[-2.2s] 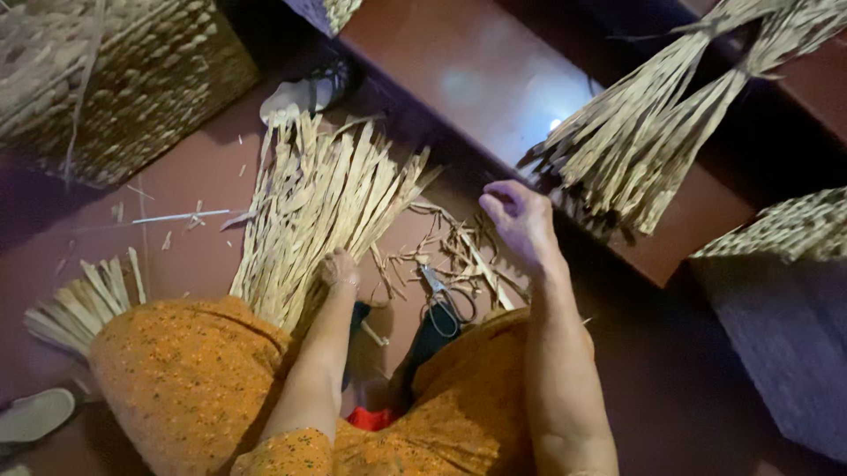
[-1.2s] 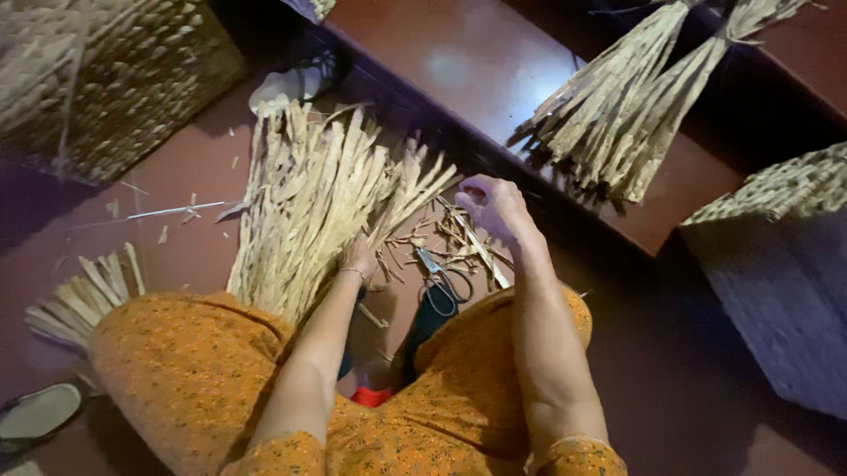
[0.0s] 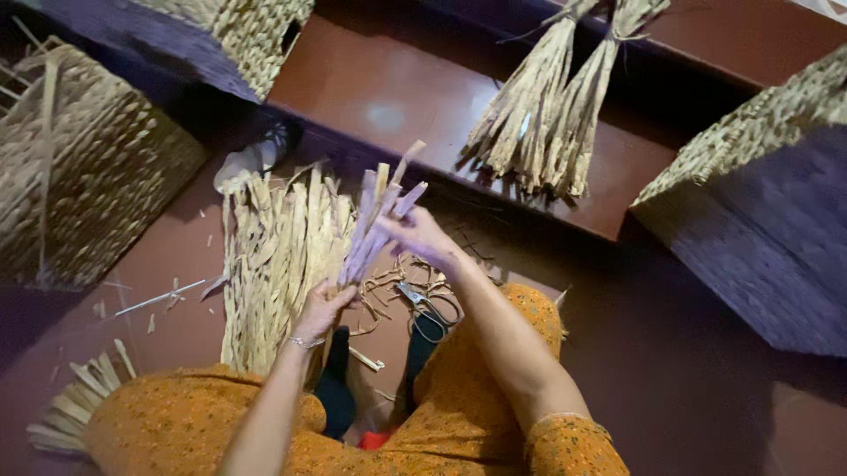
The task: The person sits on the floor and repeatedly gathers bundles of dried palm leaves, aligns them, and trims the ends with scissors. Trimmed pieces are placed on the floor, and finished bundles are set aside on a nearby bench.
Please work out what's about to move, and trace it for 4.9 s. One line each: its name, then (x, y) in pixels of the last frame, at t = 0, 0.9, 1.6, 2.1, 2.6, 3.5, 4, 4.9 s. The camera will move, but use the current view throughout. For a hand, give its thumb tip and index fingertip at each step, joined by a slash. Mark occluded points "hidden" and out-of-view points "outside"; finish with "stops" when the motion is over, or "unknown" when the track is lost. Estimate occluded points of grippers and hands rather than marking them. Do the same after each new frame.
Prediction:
gathered bunch of dried palm leaves: (355, 262) (365, 240) (372, 244) (371, 239) (375, 236) (398, 279) (400, 280) (381, 261)
left hand: (354, 288)/(356, 281) (366, 256)/(362, 245) (359, 257)/(361, 253) (358, 250)/(362, 249) (368, 251)/(370, 252) (335, 282)/(308, 265) (345, 259)/(339, 244) (366, 263)/(366, 262)
right hand: (377, 221)/(375, 221) (385, 210)/(378, 212) (407, 190)/(400, 188) (389, 206)/(387, 203) (375, 216)/(376, 205) (401, 212)/(405, 211) (411, 216)/(410, 221) (399, 208)/(391, 207)

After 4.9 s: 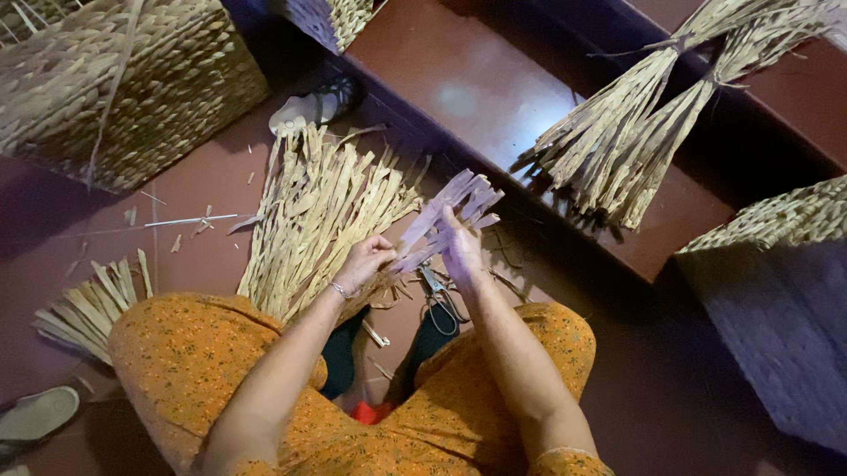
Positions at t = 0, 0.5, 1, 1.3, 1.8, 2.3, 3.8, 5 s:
gathered bunch of dried palm leaves: (413, 254) (412, 281) (416, 292) (410, 287) (413, 276) (411, 282) (402, 268) (390, 257)
left hand: (397, 252)/(397, 250) (368, 247)/(369, 246) (366, 268)/(362, 260) (357, 248)/(353, 243) (389, 266)/(389, 268) (370, 273)/(369, 259) (360, 275)/(361, 275) (372, 236)/(373, 233)
right hand: (446, 207)/(437, 203) (447, 212)/(450, 224) (452, 222)/(454, 239) (445, 220)/(441, 226) (439, 217)/(440, 213) (447, 222)/(446, 227) (457, 208)/(441, 201) (417, 212)/(418, 205)

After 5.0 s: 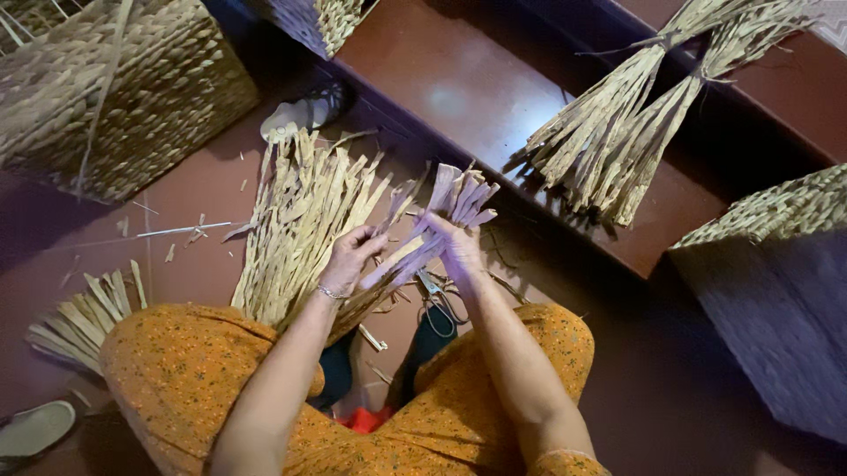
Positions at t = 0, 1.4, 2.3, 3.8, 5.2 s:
gathered bunch of dried palm leaves: (404, 260) (405, 262) (420, 256) (465, 197) (534, 271)
left hand: (384, 240)/(384, 237) (410, 222)/(406, 210) (395, 309)/(400, 280) (248, 312)/(227, 285) (423, 250)/(411, 244)
right hand: (430, 216)/(430, 209) (422, 217)/(427, 197) (497, 176)/(482, 192) (680, 52)/(653, 56) (638, 157)/(613, 166)

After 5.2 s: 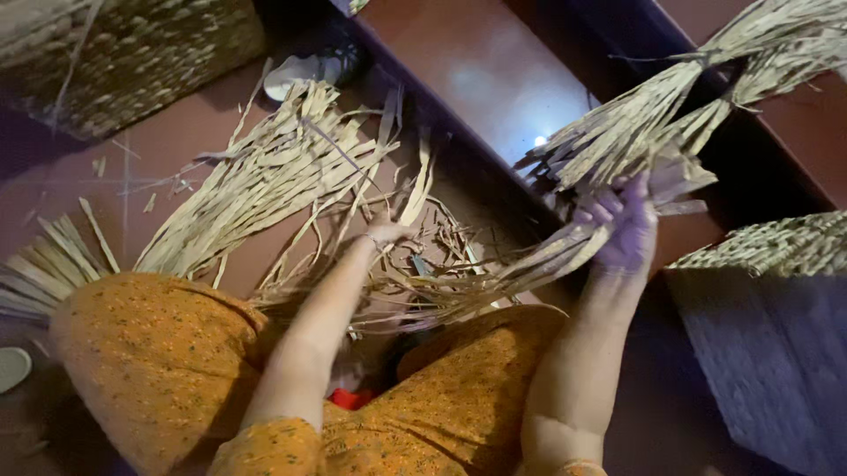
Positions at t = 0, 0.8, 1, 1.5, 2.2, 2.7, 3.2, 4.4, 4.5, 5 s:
gathered bunch of dried palm leaves: (529, 271) (456, 223) (451, 220) (453, 216) (453, 233) (469, 256) (466, 259) (457, 222) (450, 228) (463, 225)
left hand: (417, 233)/(406, 225) (398, 208)/(388, 229) (400, 213)/(409, 217) (410, 233)/(414, 208) (384, 267)/(398, 229) (344, 215)/(322, 206) (402, 207)/(401, 206) (379, 229)/(384, 223) (384, 232)/(389, 223) (496, 236)/(500, 137)
right hand: (649, 177)/(623, 181) (565, 138)/(543, 111) (556, 137)/(536, 107) (524, 150)/(521, 128) (550, 154)/(541, 137) (560, 164)/(569, 187) (539, 164)/(532, 158) (573, 153)/(551, 136) (567, 156)/(554, 142) (516, 158)/(503, 129)

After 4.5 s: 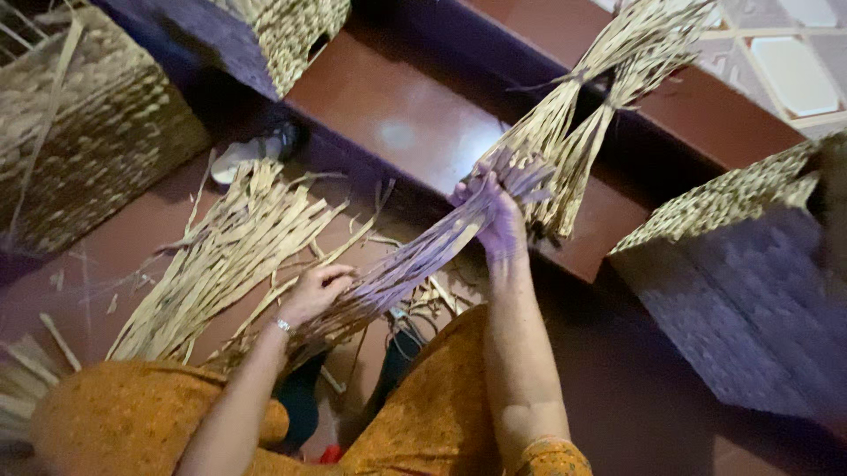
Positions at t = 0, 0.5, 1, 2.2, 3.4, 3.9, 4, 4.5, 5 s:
gathered bunch of dried palm leaves: (410, 262) (417, 255) (385, 222) (369, 232) (519, 248) (546, 276) (577, 274) (634, 184) (529, 230)
left hand: (351, 280)/(355, 272) (448, 258)/(430, 173) (425, 193)/(425, 192) (442, 208)/(436, 199) (359, 233)/(370, 230) (283, 218)/(295, 203) (250, 211)/(254, 197) (509, 327)/(516, 303) (464, 137)/(488, 143)
right hand: (491, 176)/(479, 167) (446, 187)/(432, 166) (527, 141)/(525, 95) (400, 206)/(417, 180) (774, 280)/(755, 278) outside/(826, 357) outside/(835, 367) outside (750, 360)/(719, 339)

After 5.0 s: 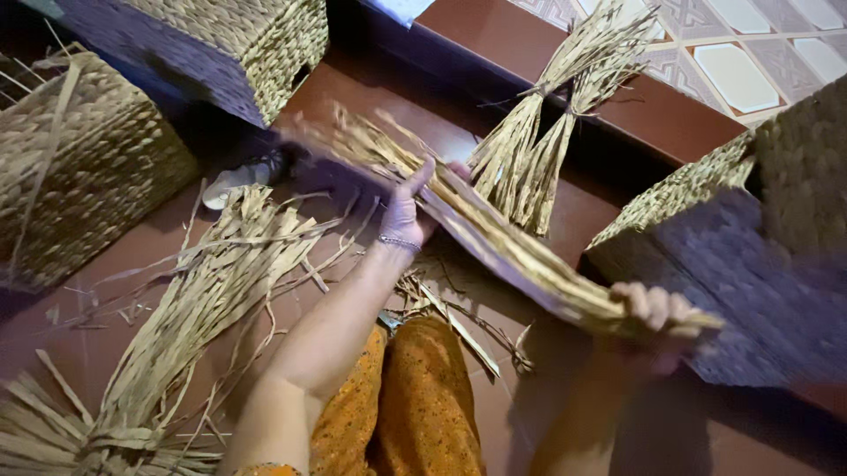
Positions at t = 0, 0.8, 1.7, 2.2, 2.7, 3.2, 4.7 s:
gathered bunch of dried palm leaves: (496, 241) (415, 232) (341, 236) (341, 230) (360, 229) (360, 232) (366, 243)
metal scissors: (389, 321) (389, 321) (396, 336) (455, 334) (487, 309) (488, 310) (492, 303)
left hand: (429, 159)/(453, 163) (376, 141)/(391, 146) (363, 245)/(356, 240) (367, 242)/(351, 248) (376, 249)/(360, 254) (377, 253)/(360, 255) (368, 273)/(364, 268)
right hand: (706, 345)/(677, 328) (520, 331)/(499, 316) (398, 356)/(403, 341) (428, 341)/(437, 329) (472, 314)/(461, 289) (472, 310)/(455, 320) (476, 309)/(464, 321)

